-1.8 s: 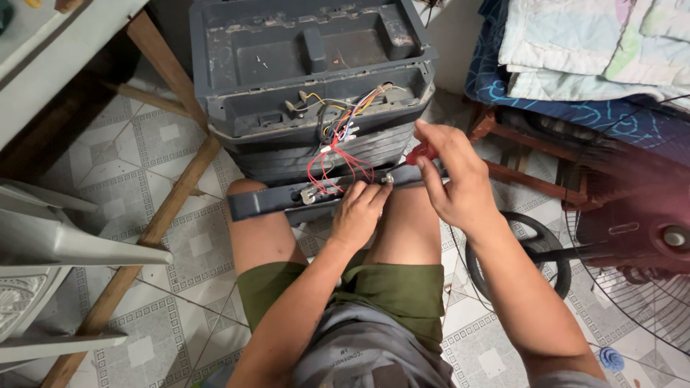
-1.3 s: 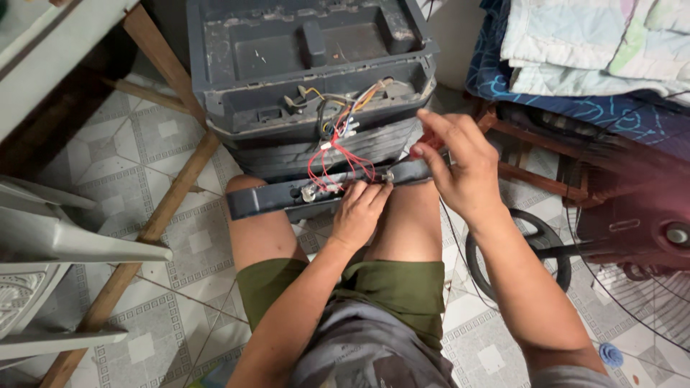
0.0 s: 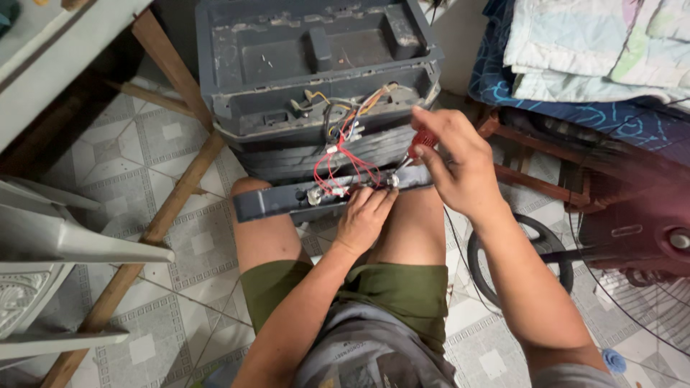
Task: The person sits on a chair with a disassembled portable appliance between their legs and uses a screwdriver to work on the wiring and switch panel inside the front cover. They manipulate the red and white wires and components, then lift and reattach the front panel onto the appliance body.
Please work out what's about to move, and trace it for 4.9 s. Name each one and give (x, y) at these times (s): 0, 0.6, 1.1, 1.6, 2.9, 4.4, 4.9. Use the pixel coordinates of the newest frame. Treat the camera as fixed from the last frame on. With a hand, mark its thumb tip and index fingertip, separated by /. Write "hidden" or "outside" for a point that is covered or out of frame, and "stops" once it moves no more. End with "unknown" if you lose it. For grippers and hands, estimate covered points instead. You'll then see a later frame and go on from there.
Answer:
left hand: (384, 207)/(395, 189) (384, 208)/(394, 189) (384, 210)/(394, 192) (383, 213)/(393, 195) (378, 186)/(384, 163) (385, 184)/(395, 165) (387, 184)/(394, 165)
right hand: (419, 149)/(417, 108) (425, 148)/(419, 117) (427, 145)/(425, 117) (430, 142)/(435, 111) (428, 157)/(443, 134) (426, 146)/(429, 124) (434, 143)/(444, 122)

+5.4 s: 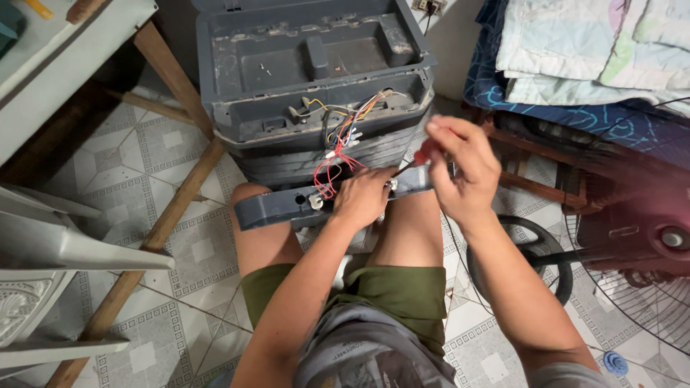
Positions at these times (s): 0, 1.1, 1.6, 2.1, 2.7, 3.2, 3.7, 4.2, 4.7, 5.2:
red-handled screwdriver: (422, 156) (424, 158) (422, 162) (422, 162) (426, 159) (422, 159) (444, 152) (461, 149) (444, 157) (439, 157)
left hand: (386, 186)/(394, 169) (384, 187)/(393, 170) (386, 189)/(394, 171) (388, 188)/(394, 171) (388, 187)/(394, 172) (388, 189)/(392, 172) (388, 189)/(392, 174) (381, 182)/(387, 177) (384, 182)/(384, 180) (380, 174)/(380, 182)
right hand: (432, 153)/(432, 127) (432, 157)/(434, 133) (433, 159)/(439, 137) (427, 149)/(436, 130) (446, 155)/(444, 127) (448, 157)/(440, 126) (469, 150)/(455, 127) (423, 185)/(409, 182) (408, 201)/(411, 196) (414, 207)/(415, 200)

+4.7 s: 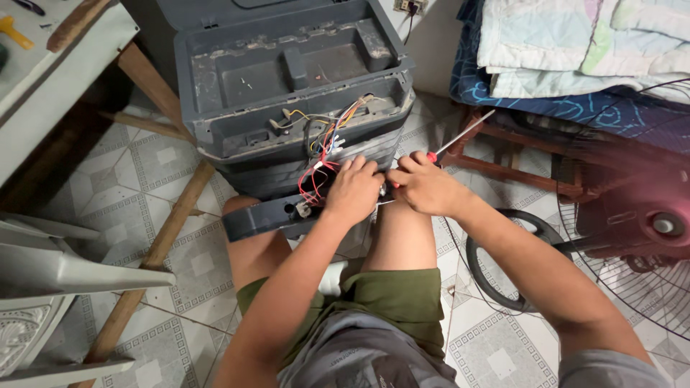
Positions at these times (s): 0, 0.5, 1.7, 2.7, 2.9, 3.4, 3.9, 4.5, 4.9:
red-handled screwdriver: (434, 155) (429, 156) (437, 162) (418, 176) (420, 175) (419, 172) (435, 153) (442, 184) (440, 197)
gray switch panel with red wires: (326, 206) (327, 206) (330, 203) (339, 208) (337, 210) (329, 203) stops
left hand: (377, 184)/(377, 182) (373, 176)/(374, 184) (384, 179)/(382, 177) (249, 82)/(251, 84) (246, 79)/(253, 86) (380, 177)/(384, 168) (382, 199)/(389, 183) stops
right hand: (402, 202)/(405, 196) (408, 207)/(409, 201) (406, 200)/(413, 198) (390, 222)/(397, 209) (394, 221)/(401, 211) (407, 212)/(395, 205) (443, 176)/(414, 160) (458, 193)/(469, 157) (455, 208)/(467, 183)

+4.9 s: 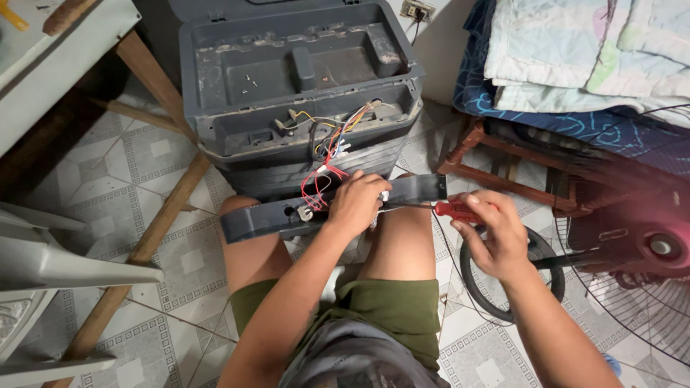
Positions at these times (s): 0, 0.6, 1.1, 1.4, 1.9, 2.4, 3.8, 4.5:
red-handled screwdriver: (441, 208) (448, 215) (453, 222) (451, 221) (446, 221) (414, 218) (421, 202) (424, 203)
right hand: (455, 220)/(470, 196) (463, 227)/(482, 208) (467, 238)/(486, 224) (467, 236)/(487, 218) (458, 235)/(475, 222) (416, 231)/(421, 218) (439, 210)/(435, 188) (419, 215)/(426, 199)

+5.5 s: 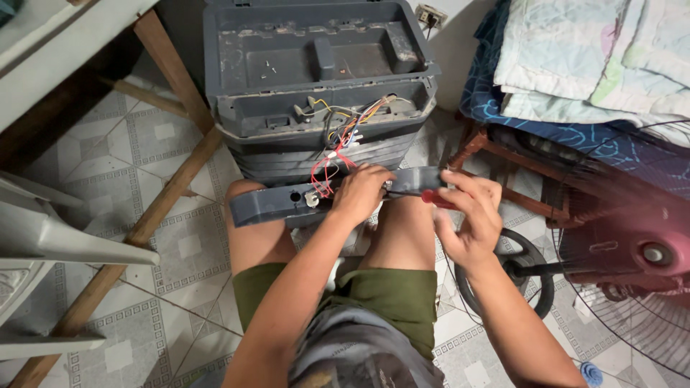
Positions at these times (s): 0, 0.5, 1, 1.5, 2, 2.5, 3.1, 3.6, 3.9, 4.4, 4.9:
red-handled screwdriver: (428, 196) (418, 197) (425, 197) (424, 199) (425, 195) (425, 188) (419, 196) (418, 203) (424, 203) (451, 183) (445, 178)
left hand: (380, 191)/(392, 177) (374, 189)/(387, 174) (378, 190)/(390, 176) (380, 190)/(391, 175) (378, 188)/(390, 173) (374, 186)/(386, 172) (373, 192)/(388, 180) (372, 189)/(395, 181) (374, 186)/(388, 186) (383, 189)/(383, 192) (380, 193)/(386, 192)
right hand: (438, 205)/(443, 191) (427, 205)/(437, 188) (427, 206)/(435, 198) (434, 206)/(444, 198) (439, 203)/(451, 187) (434, 193)/(442, 181) (418, 196)/(427, 186) (428, 209)/(434, 198) (435, 211)/(444, 200) (454, 207)/(467, 210) (460, 188)/(483, 183)

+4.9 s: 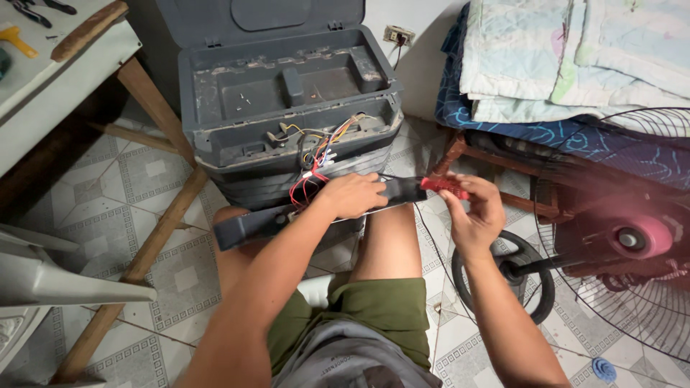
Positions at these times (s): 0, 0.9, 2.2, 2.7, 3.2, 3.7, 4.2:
red-handled screwdriver: (427, 184) (410, 186) (383, 106) (449, 165) (457, 194) hidden hidden
gray switch panel with red wires: (318, 211) (322, 210) (332, 216) (332, 211) (335, 218) stops
left hand: (369, 206)/(375, 205) (368, 187)/(366, 183) (247, 86)/(252, 91) (318, 213)/(316, 202) (325, 230)/(318, 208) (316, 238)/(296, 198) (310, 230)/(297, 211)
right hand: (443, 193)/(463, 186) (422, 195)/(441, 188) (317, 117)/(309, 112) (387, 179)/(372, 170) (394, 201)/(387, 192) (395, 202)/(382, 194) (385, 215)/(375, 202)

